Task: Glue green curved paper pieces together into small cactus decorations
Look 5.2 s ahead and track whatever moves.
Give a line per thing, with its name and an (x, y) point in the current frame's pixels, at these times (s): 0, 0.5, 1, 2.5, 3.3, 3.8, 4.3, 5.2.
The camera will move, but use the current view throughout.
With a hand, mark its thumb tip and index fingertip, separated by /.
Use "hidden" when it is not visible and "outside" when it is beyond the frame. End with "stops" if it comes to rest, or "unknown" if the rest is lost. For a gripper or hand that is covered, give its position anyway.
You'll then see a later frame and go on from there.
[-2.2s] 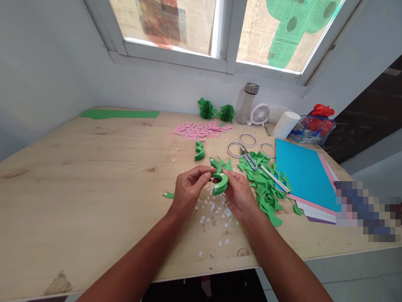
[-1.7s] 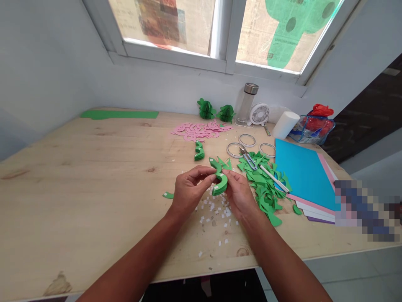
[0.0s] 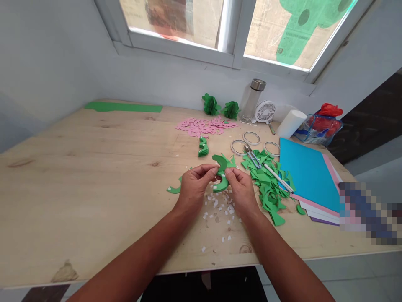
left hand: (220, 170)/(219, 169) (220, 170)/(218, 169) (216, 167)/(212, 163) (216, 170)/(211, 164) (216, 169)/(212, 166) (215, 167)/(210, 166) (217, 168)/(212, 167) (216, 167)/(216, 169)
right hand: (225, 169)/(220, 178) (224, 169)/(222, 178) (223, 169)/(219, 171) (221, 178)/(220, 181) (218, 177)/(220, 182) (227, 171)/(227, 177) (218, 175)/(218, 173) (220, 174)/(222, 173)

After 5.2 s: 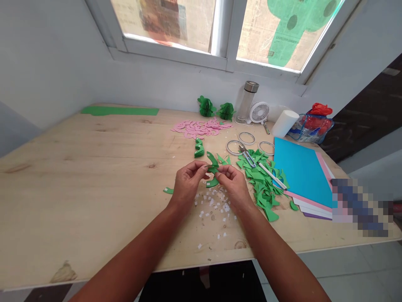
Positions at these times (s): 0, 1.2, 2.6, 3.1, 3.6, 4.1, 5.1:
left hand: (210, 167)/(210, 169) (214, 172)/(209, 167) (215, 171)/(210, 168) (216, 172)/(210, 165) (211, 168)/(209, 165) (210, 169)/(208, 168) (217, 175)/(214, 168)

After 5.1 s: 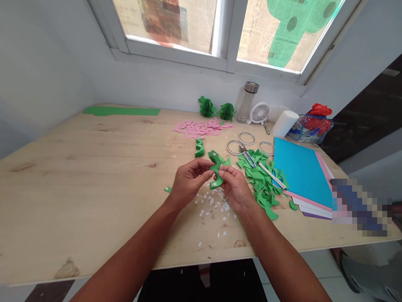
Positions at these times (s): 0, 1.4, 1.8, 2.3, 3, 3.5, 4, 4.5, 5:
layered green paper cactus piece: (217, 169) (225, 158) (224, 158) (222, 157) stops
right hand: (217, 171)/(219, 171) (224, 165)/(224, 165) (223, 165)/(223, 165) (221, 167)/(222, 166) stops

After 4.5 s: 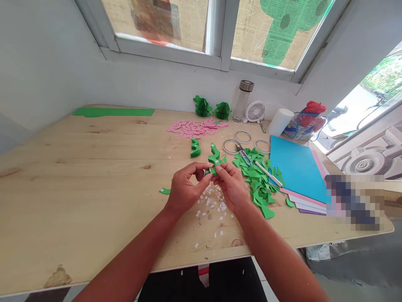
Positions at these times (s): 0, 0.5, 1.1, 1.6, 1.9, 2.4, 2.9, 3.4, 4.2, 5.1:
layered green paper cactus piece: (215, 159) (215, 159) (213, 159) (214, 161) (216, 160) (212, 159) (208, 161) (206, 161) (217, 159) (217, 158)
right hand: (216, 167)/(217, 168) (216, 168)/(218, 168) (214, 168)/(215, 169) (214, 168)/(220, 164) (215, 168)/(220, 165) (214, 169)/(217, 166) (214, 169)/(212, 169) (208, 173)/(211, 169) (217, 168)/(217, 167) (215, 171)/(212, 169)

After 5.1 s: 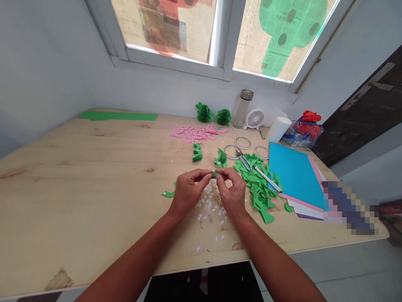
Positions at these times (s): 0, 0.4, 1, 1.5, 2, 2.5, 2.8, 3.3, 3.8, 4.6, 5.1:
layered green paper cactus piece: (220, 163) (219, 163) (218, 164) (218, 163) (217, 163) (215, 162) (215, 162) stops

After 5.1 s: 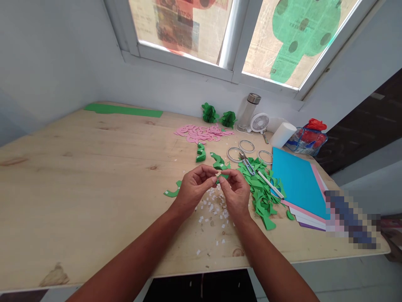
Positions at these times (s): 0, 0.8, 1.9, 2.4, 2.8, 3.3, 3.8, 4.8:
single curved green paper piece: (175, 192) (175, 192) (175, 192) (175, 192) (175, 192) (175, 192) (175, 192) (188, 187)
left hand: (220, 179)/(218, 175) (222, 179)/(218, 180) (220, 182)/(216, 182) (220, 182)/(217, 186) (221, 179)/(217, 181) (222, 180)/(218, 180) (219, 180)/(217, 176) (180, 185)/(180, 184)
right hand: (221, 179)/(221, 175) (224, 177)/(230, 163) (224, 173)/(225, 172) (225, 174)/(226, 173) (224, 174)/(226, 172) (221, 176)/(224, 174) (220, 176)/(225, 178) (221, 177)/(226, 179)

